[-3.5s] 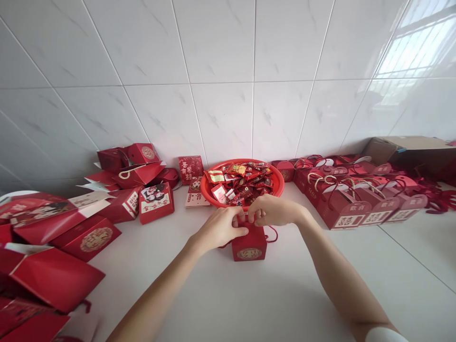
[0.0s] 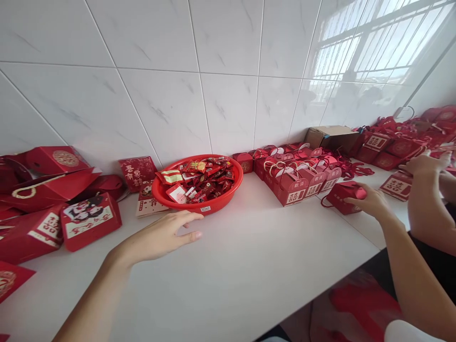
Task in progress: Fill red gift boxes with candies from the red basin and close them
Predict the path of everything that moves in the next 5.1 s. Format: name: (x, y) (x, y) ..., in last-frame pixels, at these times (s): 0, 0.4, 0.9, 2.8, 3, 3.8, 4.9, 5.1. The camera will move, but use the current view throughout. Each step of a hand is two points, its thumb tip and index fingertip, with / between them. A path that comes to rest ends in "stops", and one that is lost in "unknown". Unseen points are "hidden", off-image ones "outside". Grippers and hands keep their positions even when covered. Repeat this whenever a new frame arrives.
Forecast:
red gift box with gold emblem and cord handles: (346, 198) (336, 193) (334, 193) stops
red and white gift box with cartoon couple: (148, 201) (148, 201) (148, 201) (148, 201) (149, 203) (106, 214) (184, 240) (181, 240)
left hand: (202, 232)/(202, 217) (202, 236)/(203, 221) (202, 238)/(204, 224) (135, 210)/(131, 217) (145, 213)/(138, 221) (96, 191)/(89, 183) (195, 209)/(194, 212) (188, 211)/(191, 211)
right hand: (345, 192)/(353, 183) (336, 188)/(343, 179) (323, 177)/(335, 166) unknown

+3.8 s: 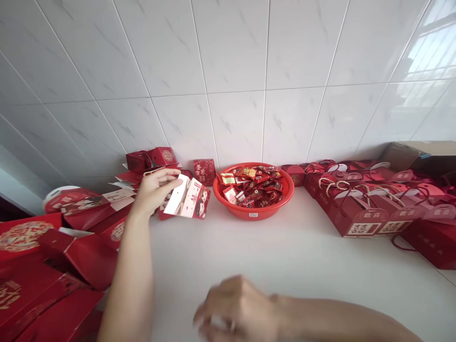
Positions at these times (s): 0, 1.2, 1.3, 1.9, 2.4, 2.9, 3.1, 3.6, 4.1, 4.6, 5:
red and white gift box with cartoon couple: (187, 198) (235, 236) (233, 235) (241, 234) stops
handful of red wrapped candies: hidden hidden hidden hidden hidden hidden hidden (257, 182) (259, 176) (265, 177) (266, 178)
left hand: (186, 180)/(182, 174) (251, 212)/(247, 214) (246, 212)/(245, 212) (243, 208)/(243, 205) (242, 194)/(241, 196) (246, 207)/(248, 200) (248, 205)/(248, 201) (252, 182)/(247, 180) (245, 187)/(248, 176) (249, 211)/(258, 206) (251, 214)/(264, 204)

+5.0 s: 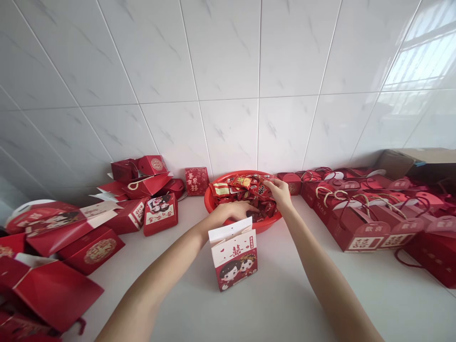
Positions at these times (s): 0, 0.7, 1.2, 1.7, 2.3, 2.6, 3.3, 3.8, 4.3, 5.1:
handful of red wrapped candies: (261, 188) (261, 188) (264, 186) (263, 186) (263, 188) (263, 188) (266, 188) (267, 186) (269, 187) (273, 185)
left hand: (246, 228)/(260, 215) (245, 224)/(249, 224) (249, 204)/(253, 196) (248, 188)/(246, 181) (248, 191)/(245, 179) (247, 192)/(244, 177) (238, 190)/(239, 178) unknown
right hand: (263, 180)/(263, 184) (263, 181)/(264, 184) (267, 179)/(268, 181) (266, 177)/(264, 181) (264, 177)/(263, 182) (264, 177)/(263, 182) (266, 175)/(264, 183) (268, 175)/(267, 182) (270, 179)/(268, 179) (277, 178)/(279, 180)

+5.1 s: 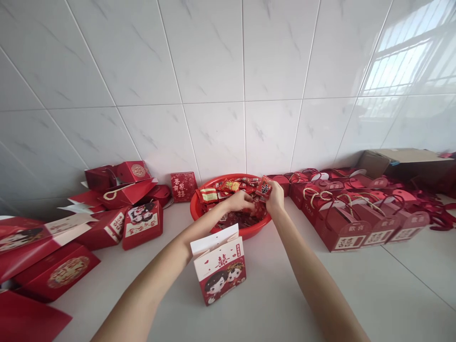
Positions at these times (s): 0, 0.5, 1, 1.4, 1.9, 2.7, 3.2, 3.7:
left hand: (253, 209)/(250, 209) (237, 184)/(231, 190) (232, 191)/(236, 190) (249, 225)/(252, 221) (249, 225)/(252, 223) (244, 228)/(242, 226) (246, 194)/(243, 196) (241, 192)/(241, 194)

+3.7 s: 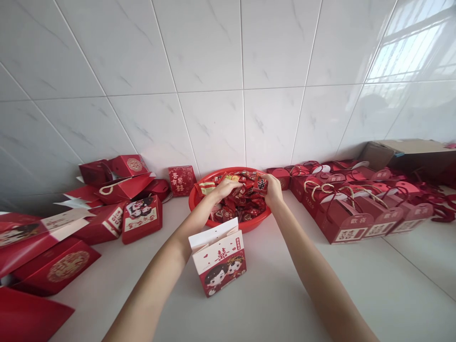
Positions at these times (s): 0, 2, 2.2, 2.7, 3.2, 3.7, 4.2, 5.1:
left hand: (241, 185)/(240, 187) (239, 182)/(239, 177) (241, 181)/(241, 177) (241, 176)/(240, 174) (235, 181)/(245, 178) stops
right hand: (261, 176)/(262, 177) (254, 178)/(255, 178) (252, 178)/(254, 179) (252, 179)/(253, 178) (253, 178)/(256, 178) (252, 178)/(253, 178) (253, 176)/(255, 174) (261, 173)/(263, 173)

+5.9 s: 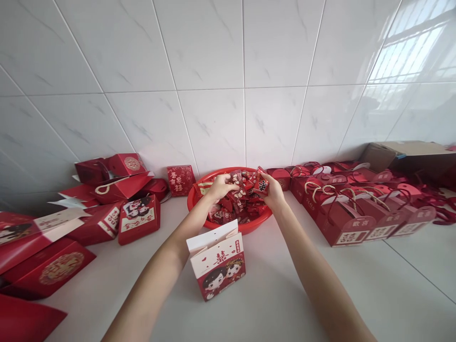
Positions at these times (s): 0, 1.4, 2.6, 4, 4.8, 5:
handful of red wrapped candies: (260, 183) (250, 191) (247, 212) (270, 214) (252, 257) (252, 256)
left hand: (243, 187)/(239, 182) (240, 181)/(236, 166) (197, 205)/(208, 201) (276, 319)/(294, 317) (214, 235)/(217, 242) (215, 234)/(212, 244)
right hand: (259, 173)/(260, 174) (245, 181)/(244, 181) (244, 198)/(236, 193) (263, 205)/(263, 201) (241, 268)/(221, 264) (240, 267)/(221, 263)

